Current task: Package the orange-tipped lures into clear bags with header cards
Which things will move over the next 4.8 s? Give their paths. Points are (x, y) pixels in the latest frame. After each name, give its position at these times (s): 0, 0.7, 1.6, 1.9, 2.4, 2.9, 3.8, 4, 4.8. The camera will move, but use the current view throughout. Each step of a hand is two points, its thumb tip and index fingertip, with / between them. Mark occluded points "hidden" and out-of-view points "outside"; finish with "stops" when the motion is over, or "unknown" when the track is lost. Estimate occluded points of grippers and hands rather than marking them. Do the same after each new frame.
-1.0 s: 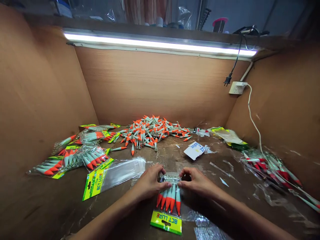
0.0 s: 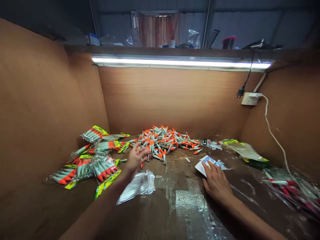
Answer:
white card sleeve with blue lettering: (207, 165) (178, 174) (169, 165) (169, 166) (165, 167) (164, 172) (167, 169) (168, 166) (169, 167)
orange-tipped lure: hidden hidden (191, 145) (183, 151) (179, 165) (174, 181) (173, 177) (173, 175) (175, 176)
orange-tipped lure: hidden hidden hidden hidden hidden hidden (155, 142) (179, 153) (175, 173)
left hand: (147, 149)/(141, 142) (176, 195)/(170, 164) (158, 182)/(164, 158) (158, 183)/(163, 159) (158, 185)/(166, 161) (160, 191)/(165, 165) (161, 187)/(164, 162) (161, 184)/(163, 159) (159, 183)/(163, 159)

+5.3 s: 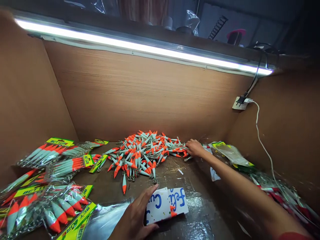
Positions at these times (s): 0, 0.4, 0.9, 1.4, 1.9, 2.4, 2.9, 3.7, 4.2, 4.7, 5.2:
white card sleeve with blue lettering: (166, 204) (168, 206) (167, 209) (169, 210) (170, 210) (170, 216) (173, 220) (172, 218) (173, 215) (171, 213) (170, 217)
orange-tipped lure: (173, 214) (174, 217) (175, 220) (176, 223) (177, 222) (181, 231) (181, 235) (182, 231) (180, 228) (179, 225) (180, 230)
orange-tipped lure: (172, 208) (173, 211) (174, 213) (175, 217) (176, 215) (179, 223) (181, 227) (181, 223) (179, 220) (177, 218) (179, 222)
orange-tipped lure: hidden hidden (190, 156) (189, 164) (178, 197) (179, 207) (180, 219) (180, 215) (178, 213) (177, 211) (178, 215)
orange-tipped lure: hidden hidden (180, 184) (180, 184) (180, 184) (180, 184) (178, 194) (176, 209) (174, 212) (173, 208) hidden
orange-tipped lure: hidden hidden (187, 173) (187, 173) (187, 173) (187, 173) (187, 173) (187, 173) (186, 173) (186, 194) hidden
left hand: (150, 226)/(157, 188) (150, 228)/(157, 189) (151, 231)/(159, 190) (152, 233)/(161, 192) (155, 232)/(160, 189) (157, 238)/(163, 193) outside/(166, 196) outside/(163, 192) (159, 238)/(161, 190) (158, 235)/(160, 190) outside/(163, 194)
right hand: (188, 149)/(188, 149) (190, 150)/(189, 149) (188, 155)/(188, 158) (191, 166)/(191, 165) (190, 196)/(187, 196) (184, 208)/(183, 206) (183, 190)/(180, 188) (181, 206)/(179, 203) (192, 175)/(187, 169) (195, 192)/(191, 194) (177, 204)/(174, 203)

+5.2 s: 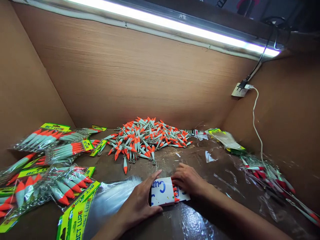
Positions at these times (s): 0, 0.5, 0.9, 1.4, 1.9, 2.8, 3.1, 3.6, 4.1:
white card sleeve with blue lettering: (167, 191) (169, 195) (170, 183) (190, 180) (190, 189) (180, 197) (180, 200) (179, 200) (174, 201)
clear bag with yellow header card: (105, 203) (119, 202) (123, 202) (131, 204) (150, 201) (142, 195) (143, 193) (141, 194) (140, 198)
orange-tipped lure: (177, 200) (180, 195) (183, 191) (186, 186) (189, 199) (173, 207) (174, 211) (168, 209) hidden
orange-tipped lure: (175, 194) (180, 190) (184, 186) (188, 183) (189, 193) (174, 202) (174, 205) (169, 204) hidden
orange-tipped lure: (174, 189) (180, 185) (184, 182) (189, 179) (189, 188) (175, 196) (175, 200) (170, 198) hidden
orange-tipped lure: hidden hidden hidden (190, 176) (188, 184) (175, 191) (175, 194) (170, 193) hidden
orange-tipped lure: hidden hidden hidden (191, 173) (189, 180) (175, 187) (174, 189) (171, 188) hidden
left hand: (158, 210)/(161, 173) (118, 193)/(120, 183) (126, 177)/(129, 175) (144, 181)/(144, 180) (162, 186)/(169, 180) (164, 200)/(163, 200) (169, 205)/(167, 206) (167, 214)/(166, 203) (169, 208)/(172, 210)
right hand: (173, 181)/(171, 180) (179, 203)/(160, 191) (170, 214)/(166, 187) (198, 191)/(193, 170) (202, 200)/(189, 175) (188, 213)/(178, 180) (187, 217)/(176, 181) (183, 218)/(173, 179) (177, 216)/(166, 186)

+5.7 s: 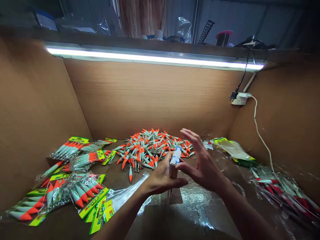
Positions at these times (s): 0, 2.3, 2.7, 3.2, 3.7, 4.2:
white card sleeve with blue lettering: (174, 162) (163, 157) (168, 166) (164, 162) (160, 158) (169, 167)
clear bag with yellow header card: (172, 183) (171, 180) (172, 190) (170, 183) (167, 178) (173, 191)
left hand: (186, 183)/(182, 161) (175, 175)/(174, 152) (169, 176)/(179, 164) unknown
right hand: (177, 166)/(183, 134) (190, 145)/(193, 126) (181, 155)/(175, 144) (191, 143)/(192, 126) (188, 146)/(187, 131) (177, 154)/(175, 147)

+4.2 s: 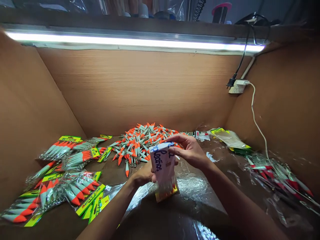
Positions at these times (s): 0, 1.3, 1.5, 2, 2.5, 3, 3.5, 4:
white card sleeve with blue lettering: (163, 162) (198, 145) stops
clear bag with yellow header card: (166, 186) (172, 171) (174, 171) (174, 174) (175, 175) (175, 174) (176, 177) (176, 180)
left hand: (154, 179)/(171, 154) (175, 172)/(175, 168) (176, 169)/(177, 170) (175, 170)/(172, 172) (176, 170)/(174, 169) (175, 169)/(173, 170) (177, 173)/(176, 170) (181, 176)/(179, 174)
right hand: (170, 149)/(167, 142) (175, 174)/(175, 173) (177, 172)/(178, 169) (178, 173)/(179, 171) (179, 172)/(179, 170) (180, 170)/(180, 169) (180, 171)/(180, 170) (179, 174)/(179, 173)

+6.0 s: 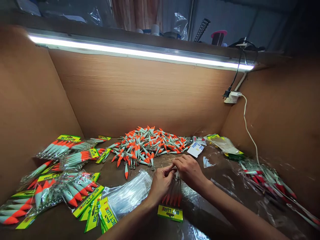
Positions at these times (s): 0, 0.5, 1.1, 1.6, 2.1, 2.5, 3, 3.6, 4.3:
clear bag with yellow header card: (172, 196) (179, 200) (176, 202) (175, 204) (182, 192) (183, 194) (180, 198) (179, 195) (179, 193)
left hand: (177, 170)/(179, 164) (181, 169)/(182, 167) (180, 171)/(185, 173) (181, 174)/(185, 176) (177, 166)/(178, 163) (180, 169)/(180, 165) (181, 176)/(179, 177) (183, 188)/(179, 190) (183, 186)/(180, 189)
right hand: (176, 166)/(174, 166) (183, 159)/(180, 162) (182, 169)/(178, 160) (183, 167)/(180, 169) (218, 146)/(216, 148) (198, 163)/(193, 160) (183, 173)/(183, 177) (183, 171)/(184, 174) (185, 170)/(186, 173)

